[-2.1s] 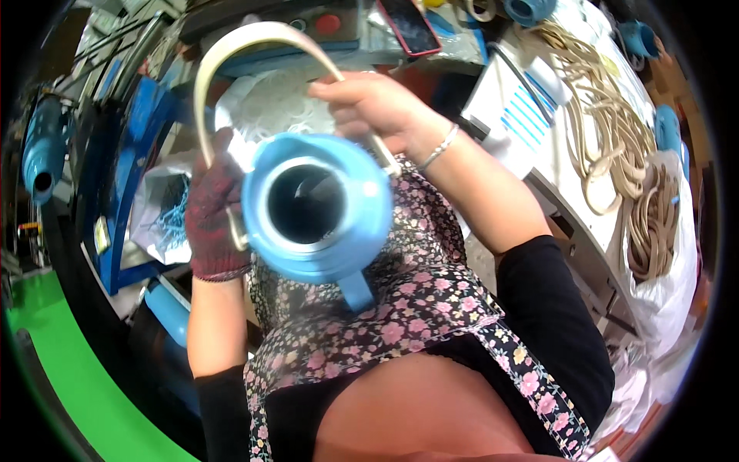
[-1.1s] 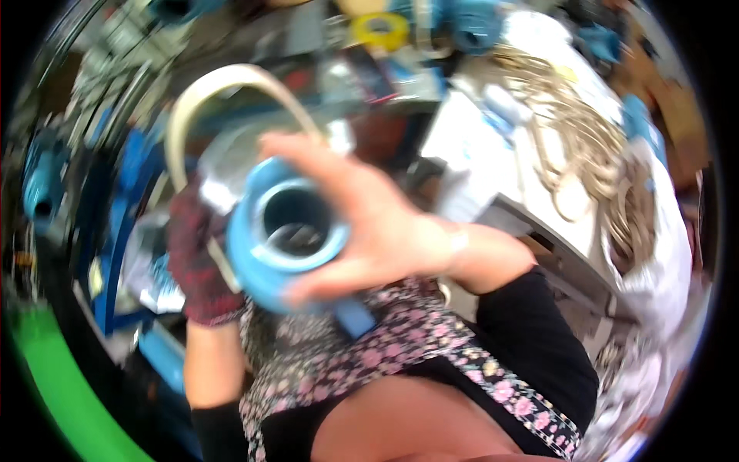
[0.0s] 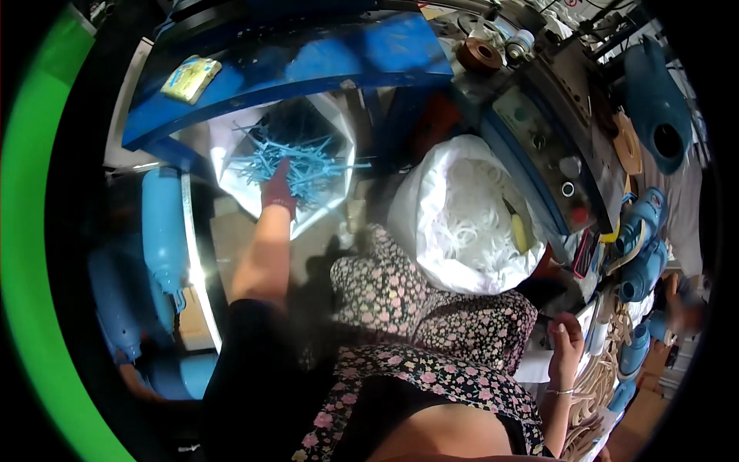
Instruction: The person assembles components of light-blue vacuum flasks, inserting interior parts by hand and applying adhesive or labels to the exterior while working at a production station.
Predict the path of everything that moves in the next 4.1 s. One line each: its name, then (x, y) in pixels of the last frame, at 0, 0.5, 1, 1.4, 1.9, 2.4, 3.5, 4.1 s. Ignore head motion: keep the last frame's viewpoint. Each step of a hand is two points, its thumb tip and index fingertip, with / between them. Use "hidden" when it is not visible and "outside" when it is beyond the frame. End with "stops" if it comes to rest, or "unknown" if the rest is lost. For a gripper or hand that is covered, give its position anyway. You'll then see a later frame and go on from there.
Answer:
white sack of blue plastic scraps: (286, 162) (299, 154) (308, 163) (279, 163) (285, 164) (293, 148) (288, 145) (306, 150)
left hand: (300, 165)/(290, 157) (300, 149)/(285, 128) (321, 155)/(302, 129) (297, 148)/(270, 126) (268, 152)/(265, 143) (286, 146)/(291, 135) (204, 192)/(191, 186) (177, 280)/(169, 284)
right hand: (560, 325)/(561, 314) (478, 266)/(475, 250) (373, 165)/(385, 155) (341, 169)/(347, 179) (359, 178)/(361, 189) (359, 158)/(363, 174) (384, 148)/(383, 158) (392, 190)/(383, 191)

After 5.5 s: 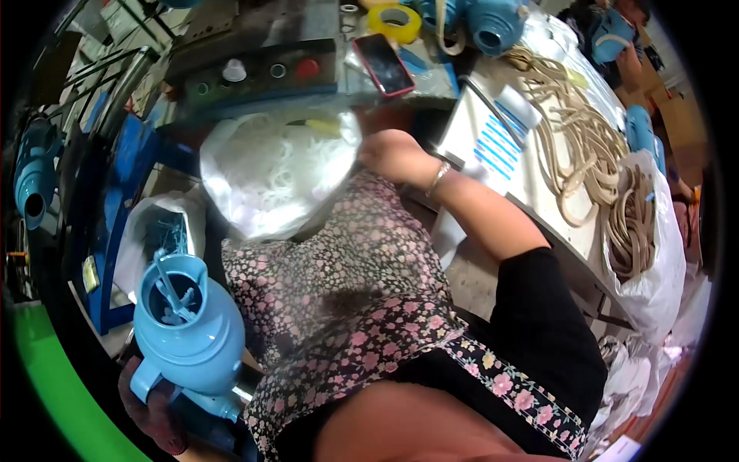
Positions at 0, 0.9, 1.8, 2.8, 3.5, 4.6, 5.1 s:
light-blue flask shell: (191, 333) (206, 346) (253, 355) (163, 262) (84, 334) (340, 287) (315, 340)
yellow-handled knife: (318, 125) (313, 154) (246, 316) (196, 268) (318, 136) stops
white plastic ring: hidden hidden hidden hidden hidden (339, 328) (321, 309)
left hand: (165, 384)/(145, 353) (183, 384)/(160, 360) (192, 377)/(185, 350) (164, 338)/(144, 330) (146, 374)/(114, 359) (293, 362)/(294, 325) (283, 357)/(278, 307)
right hand: (360, 157)/(361, 156) (323, 141)/(316, 137) (276, 307)/(268, 291) (213, 257)/(196, 255) (290, 176)/(287, 169) (418, 334)/(390, 339) (367, 339)/(357, 316)

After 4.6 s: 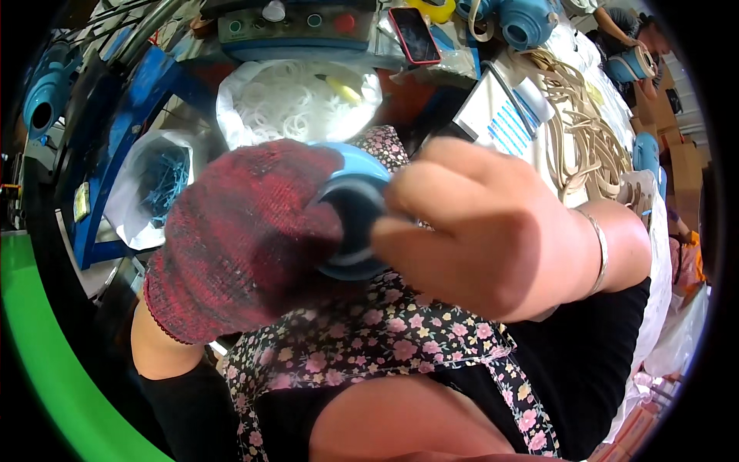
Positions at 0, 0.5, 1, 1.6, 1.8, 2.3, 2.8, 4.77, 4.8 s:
light-blue flask shell: (350, 202) (330, 266) (327, 208) (379, 86) (400, 120) (321, 145) (333, 133) (122, 278) (125, 281)
light-blue flask shell: (48, 95) (48, 95) (48, 95) (48, 95) (48, 95) (48, 95) (48, 95) (32, 100) (33, 101)
white plastic ring: (352, 222) (325, 223) (311, 224) hidden hidden hidden hidden hidden hidden
small blue-and-white label: hidden hidden hidden (509, 157) (509, 157) (503, 149) (497, 149) (132, 223) (136, 225)
left hand: (291, 264)/(305, 216) (275, 270)/(288, 206) (267, 282)/(251, 186) (401, 219)/(426, 206) (419, 242)/(428, 235) (392, 262)/(399, 257) (401, 258)/(403, 250) (129, 376)/(122, 377) (127, 376)/(121, 376)
right hand: (426, 245)/(401, 237) (373, 246)/(367, 223) (499, 103)/(501, 88) (493, 162)/(498, 152) (494, 156)/(498, 150) (492, 149)/(494, 144) (493, 153)/(495, 147) (43, 102)/(60, 94) (43, 98)/(59, 93)

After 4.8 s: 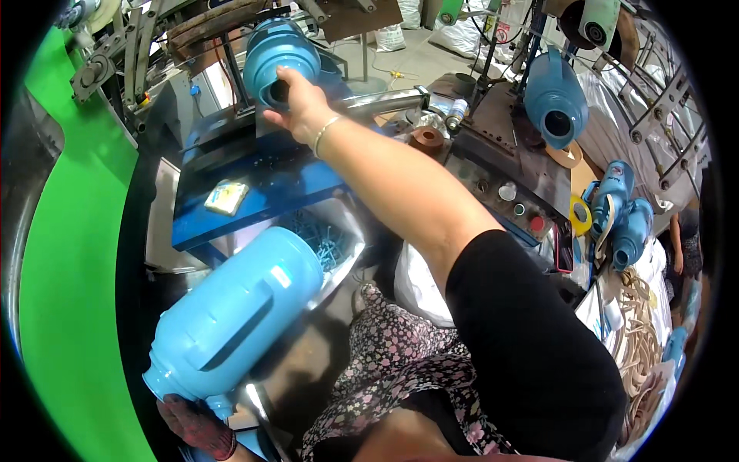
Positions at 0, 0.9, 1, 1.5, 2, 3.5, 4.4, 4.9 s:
light-blue flask shell: (233, 315) (336, 102) stops
light-blue flask shell: (282, 61) (555, 288) (564, 284) (577, 188) (577, 115) hidden hidden hidden
light-blue flask shell: (555, 98) (555, 98) (564, 95) (417, 318) (467, 345) (479, 348) (505, 342) (510, 338)
cream carrying handle: hidden hidden hidden hidden hidden (539, 201) (531, 228) (498, 228)
left hand: (163, 390)/(151, 383) (589, 138)/(584, 137) (559, 142)/(549, 126) (357, 292)/(356, 264) (420, 303)/(424, 287) (489, 236)/(483, 247) (502, 263)/(500, 251) (490, 267)/(489, 258)
right hand: (283, 70)/(289, 84) (589, 373)/(581, 349) (585, 376)/(579, 350) (553, 269)/(542, 260) (543, 125)/(510, 125) (535, 269)/(523, 264) (540, 287)/(527, 283) (564, 278)/(549, 262)

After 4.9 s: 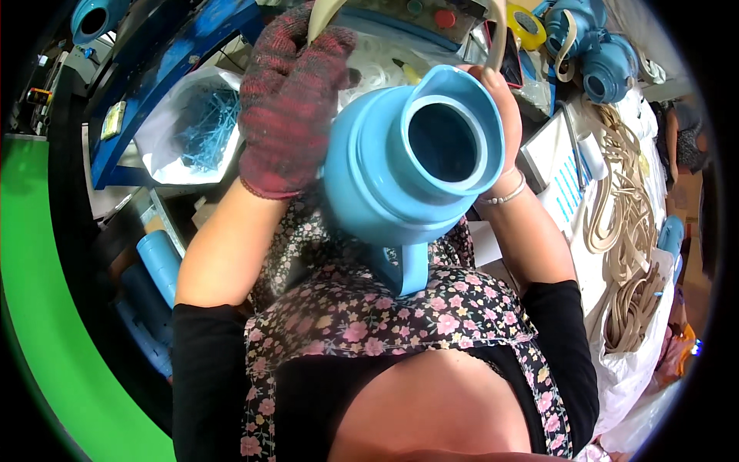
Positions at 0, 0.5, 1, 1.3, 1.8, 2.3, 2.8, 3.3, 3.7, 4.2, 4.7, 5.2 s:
light-blue flask shell: (404, 162) (524, 151) (671, 232) (675, 223) hidden hidden hidden hidden hidden hidden hidden hidden
cream carrying handle: (329, 9) (561, 76) hidden hidden hidden hidden hidden hidden hidden hidden hidden hidden
light-blue flask shell: hidden hidden hidden hidden (154, 204) (147, 211) (170, 205) (213, 216) (213, 216) (236, 217) (202, 252) (265, 243)
yellow-handled knife: hidden hidden (445, 109) (445, 109) (445, 109) (445, 109) (445, 109) (445, 109) (445, 109) (472, 93) (479, 105) (308, 199)
left hand: (331, 60)/(341, 53) (314, 115)/(321, 94) (234, 271)/(223, 267) (214, 302)/(200, 301) (178, 246)/(153, 228) (147, 236)/(129, 221) (182, 260)/(169, 245) (201, 248)/(200, 234) (220, 241)/(214, 231) (238, 226)/(232, 220) (167, 281)/(160, 264) (209, 240)/(215, 205)
right hand: (481, 67)/(458, 51) (602, 177)/(617, 161) (667, 238)/(676, 234) (665, 202)/(665, 196) (324, 234)/(306, 211) (523, 191)/(515, 176) (516, 195)/(508, 186) (537, 217)/(534, 210) (510, 146)/(506, 138) (503, 121)/(504, 98) (502, 125)/(503, 102) (359, 192)/(318, 187)

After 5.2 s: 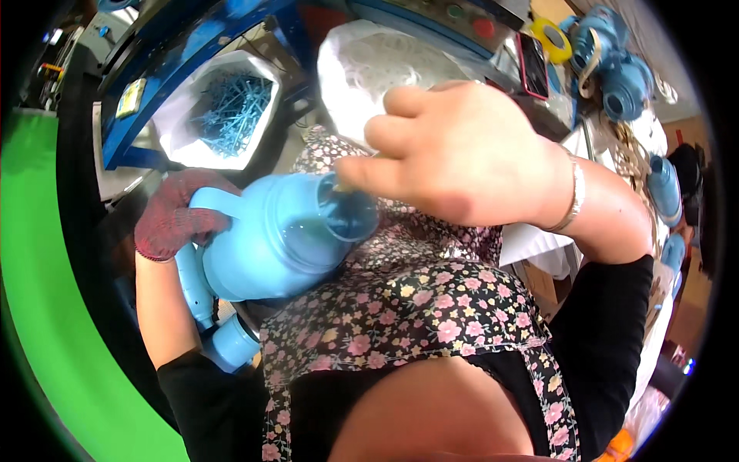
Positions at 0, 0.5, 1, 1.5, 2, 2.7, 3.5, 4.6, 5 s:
light-blue flask shell: (283, 237) (296, 217) (288, 159) (245, 131) (195, 124) (147, 108) (435, 194) (430, 267) (358, 172)
yellow-handled knife: (344, 182) (434, 155) (410, 171) (407, 131) (448, 89) stops
white plastic ring: hidden hidden hidden hidden hidden hidden (518, 97) (364, 136) (339, 145)
left hand: (223, 226)/(233, 190) (258, 243)/(239, 211) (264, 225)/(261, 200) (215, 203)/(197, 183) (158, 169)/(145, 160) (109, 169)/(97, 164) (422, 294)/(474, 163) (412, 240)/(452, 153) (263, 157)/(243, 115)
right hand: (404, 174)/(360, 165) (459, 165)/(441, 143) (438, 185)/(435, 169) (434, 150)/(417, 123) (454, 101)/(448, 85) (411, 99)/(416, 95) (564, 120)/(540, 70) (537, 254)/(533, 231) (590, 176)/(590, 153)

